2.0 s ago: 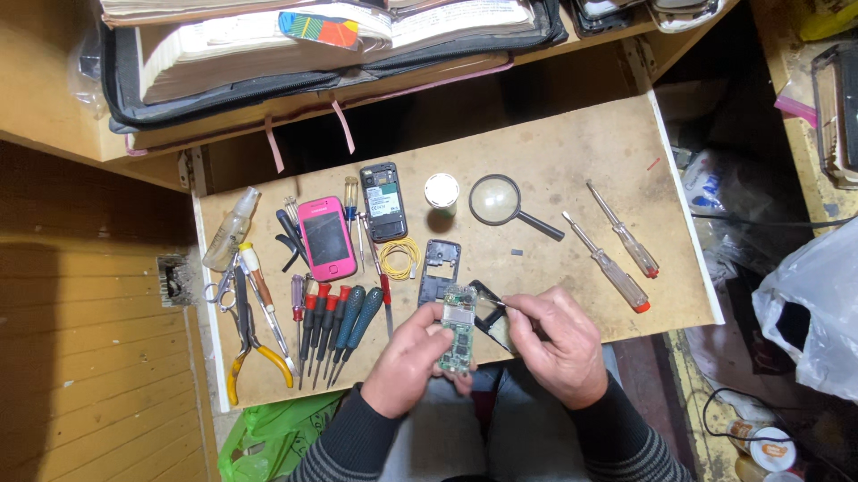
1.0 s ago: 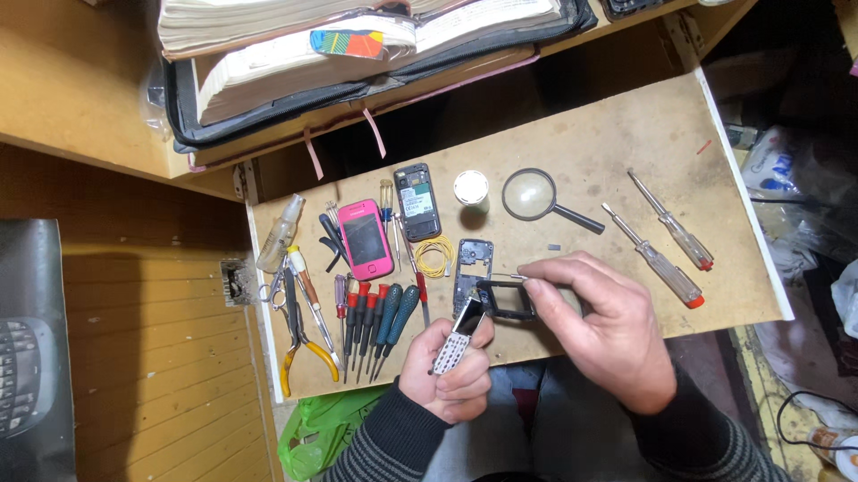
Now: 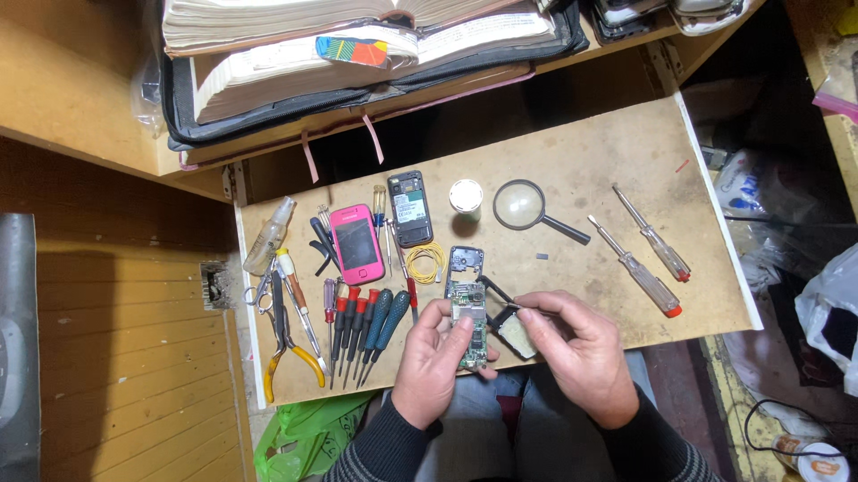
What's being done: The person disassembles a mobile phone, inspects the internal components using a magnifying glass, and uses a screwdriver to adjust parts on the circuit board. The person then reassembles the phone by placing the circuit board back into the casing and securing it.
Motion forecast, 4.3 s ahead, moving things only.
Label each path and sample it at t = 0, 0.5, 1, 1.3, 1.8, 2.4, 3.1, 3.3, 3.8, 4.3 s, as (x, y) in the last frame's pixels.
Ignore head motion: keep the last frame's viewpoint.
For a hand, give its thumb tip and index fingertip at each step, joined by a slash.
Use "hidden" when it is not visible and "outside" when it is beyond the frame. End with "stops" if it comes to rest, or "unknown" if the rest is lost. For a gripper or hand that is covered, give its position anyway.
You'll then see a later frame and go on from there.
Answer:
phone circuit board with screen: (468, 323) (468, 318) (473, 311) (475, 315) (486, 314) (486, 317) (485, 319) (483, 319) (472, 330) (489, 349)
black phone front casing with keypad: (509, 323) (505, 318) (508, 314) (509, 317) (514, 322) (515, 325) (512, 330) (510, 329) (486, 331) (493, 343)
left hand: (470, 321)/(469, 320) (466, 315)/(472, 293) (456, 319)/(466, 282) (459, 319)/(466, 282) (471, 323)/(472, 285) (472, 324)/(475, 286) (474, 326)/(475, 291) (480, 329)/(478, 292) (490, 355)/(478, 299) (502, 380)/(477, 320)
right hand: (524, 316)/(518, 306) (520, 312)/(515, 300) (525, 300)/(517, 290) (524, 302)/(518, 290) (525, 303)/(520, 290) (525, 308)/(519, 293) (522, 315)/(519, 304) (522, 317)/(519, 308) (510, 362)/(508, 352) (527, 373)/(523, 358)

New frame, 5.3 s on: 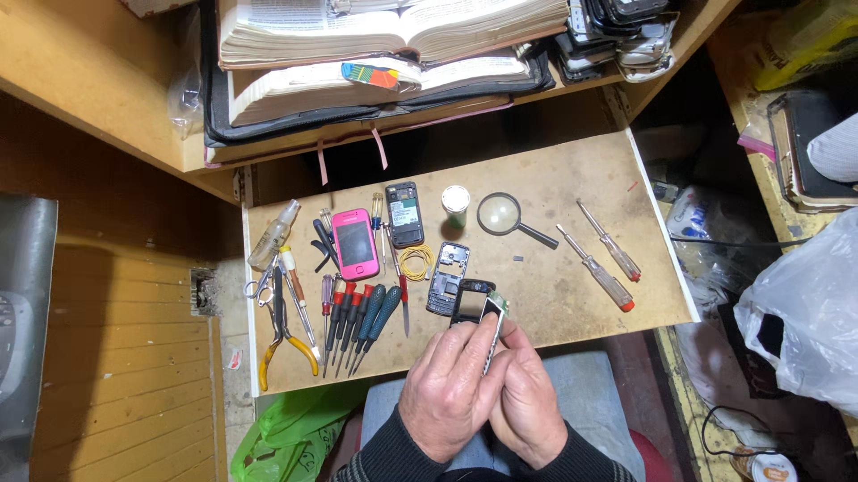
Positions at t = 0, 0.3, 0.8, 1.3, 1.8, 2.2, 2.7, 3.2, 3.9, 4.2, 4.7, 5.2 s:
phone circuit board with screen: (493, 331) (484, 301) (486, 299) (481, 303) (521, 307) (529, 301) (535, 280) stops
black phone front casing with keypad: (471, 304) (469, 297) (472, 307) (466, 295) (492, 306) (489, 310) stops
left hand: (507, 349)/(493, 316) (501, 346)/(489, 310) (469, 306)/(466, 282) (473, 293)/(481, 286) (497, 307)/(495, 306) (496, 320)/(484, 307) (504, 325)/(478, 280) (496, 324)/(481, 283) (490, 325)/(484, 284) (492, 323)/(475, 278) stops
right hand: (490, 346)/(492, 326) (491, 332)/(491, 325) (490, 337)/(488, 323) (524, 325)/(520, 323) (537, 306)/(537, 321) (557, 306)/(557, 309) (508, 318)/(507, 302) (501, 311)/(502, 301) stops

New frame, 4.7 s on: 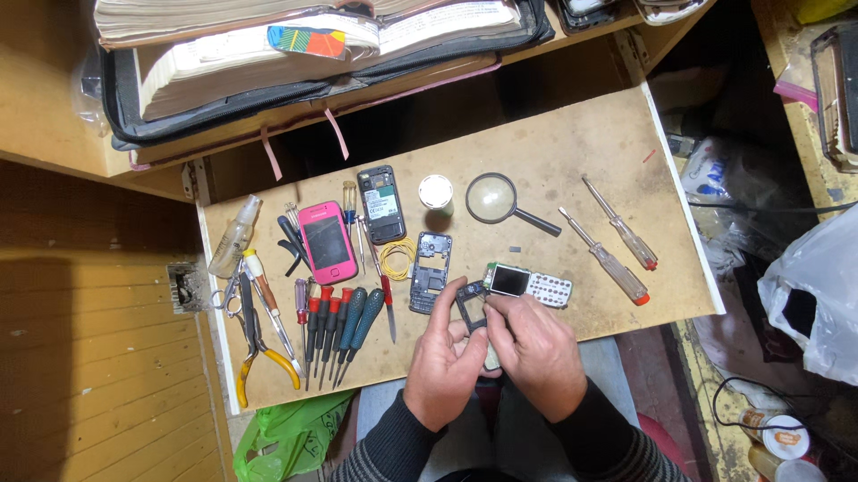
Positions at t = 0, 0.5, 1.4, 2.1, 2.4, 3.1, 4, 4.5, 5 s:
left hand: (483, 331)/(466, 277) (482, 330)/(466, 277) (483, 335)/(476, 285) stops
right hand: (492, 310)/(491, 305) (493, 311)/(491, 306) (499, 315)/(499, 310) (495, 314)/(496, 311) (496, 314)/(497, 311) (502, 317)/(502, 312) (502, 314)/(502, 312) (502, 315)/(505, 315) (504, 321)/(503, 321)

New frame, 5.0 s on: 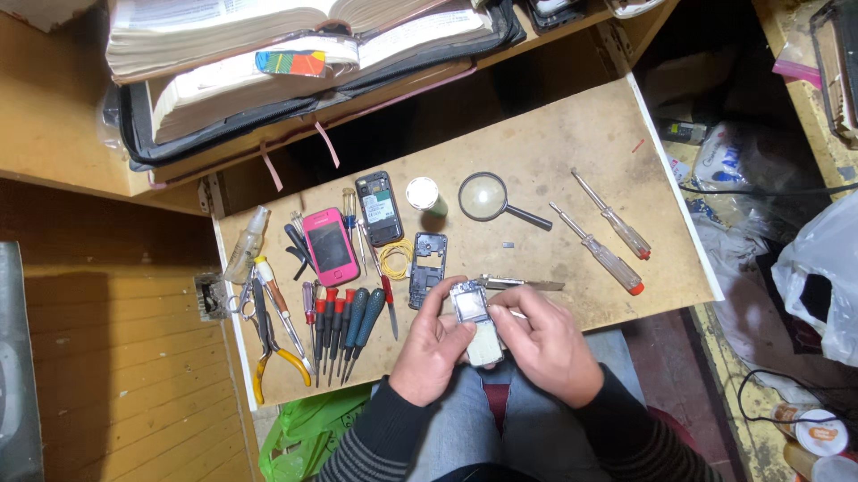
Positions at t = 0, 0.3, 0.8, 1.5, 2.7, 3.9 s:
phone circuit board with screen: (520, 283) (520, 283) (523, 280) (498, 291) (483, 292) (492, 304)
black phone front casing with keypad: (476, 323) (472, 323) (476, 319) (460, 312) (453, 304) (459, 313)
thin silver precision screwdriver: hidden hidden hidden (489, 295) hidden (467, 280)
left hand: (477, 325)/(469, 282) (465, 320)/(464, 275) (476, 325)/(457, 269) (460, 316)/(466, 288) (456, 288)/(468, 290) (465, 295)/(470, 308)
right hand: (497, 312)/(497, 312) (537, 303)/(530, 271) (521, 296)/(517, 278) (501, 313)/(500, 294) (488, 298)/(476, 273) (475, 274)/(474, 282)

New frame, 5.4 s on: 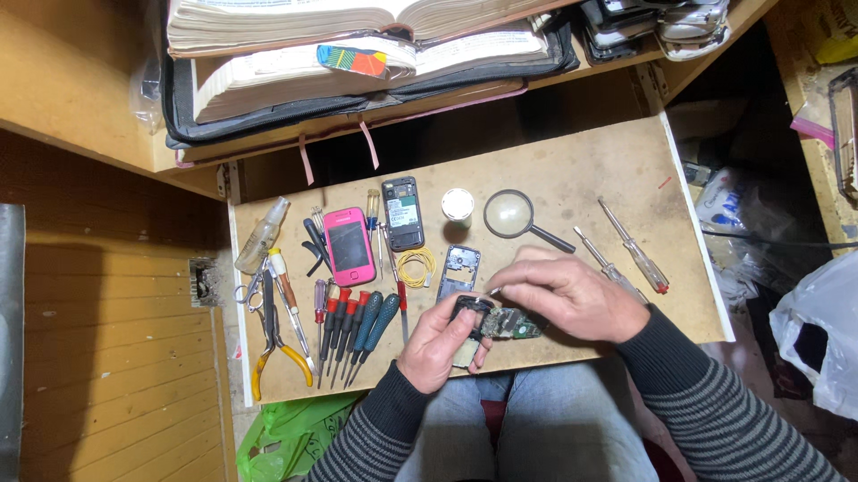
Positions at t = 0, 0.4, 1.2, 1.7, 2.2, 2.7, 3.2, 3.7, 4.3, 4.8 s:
phone circuit board with screen: (511, 323) (511, 323) (491, 329) (503, 325) (494, 318) (529, 320) (552, 327) (526, 352) (526, 352) (505, 341)
black phone front casing with keypad: (468, 328) (464, 323) (464, 328) (469, 323) (461, 323) (480, 330) (481, 312) (449, 327) (570, 315) (566, 308)
thin silver precision screwdriver: (491, 292) (509, 282) (522, 271) stops
left hand: (470, 313)/(497, 303) (464, 307)/(489, 301) (468, 318)/(485, 292) (473, 319)/(487, 294) (468, 312)/(485, 304) (476, 317)/(496, 312) (470, 296)/(477, 271) (433, 316)/(441, 285) (504, 372)/(497, 316) (470, 421)/(491, 412)
right hand: (505, 287)/(479, 285) (527, 286)/(515, 279) (473, 311)/(482, 303) (493, 311)/(495, 313) (503, 307)/(502, 310) (543, 293)/(538, 293) (559, 283)/(558, 273) (545, 306)/(537, 293) (562, 350)/(598, 309) (506, 358)/(530, 320)

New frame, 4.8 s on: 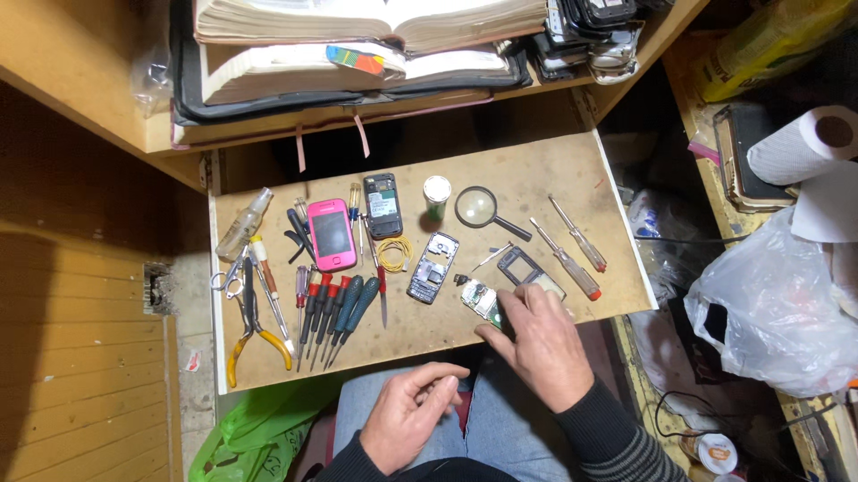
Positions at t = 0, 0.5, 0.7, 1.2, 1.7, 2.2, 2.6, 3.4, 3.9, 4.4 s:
phone circuit board with screen: (484, 304) (484, 301) (479, 309) (476, 319) (468, 320) (468, 319) (480, 339) (484, 352) (483, 365) (480, 361)
left hand: (453, 382)/(470, 376) (464, 316)/(446, 271) (471, 310)/(480, 284) (470, 313)/(469, 292) (474, 315)/(477, 299) (468, 313)/(475, 298) (475, 318)/(485, 304) (476, 326)/(488, 311) (481, 329)/(488, 324) (472, 320)/(484, 315)
right hand: (481, 330)/(500, 297) (492, 320)/(490, 304) (491, 328)/(475, 312) (510, 307)/(507, 283) (497, 310)/(497, 308) (489, 332)/(486, 314) (500, 325)/(502, 300) (508, 307)/(502, 322) (503, 304)/(499, 321) (500, 294)/(483, 304)

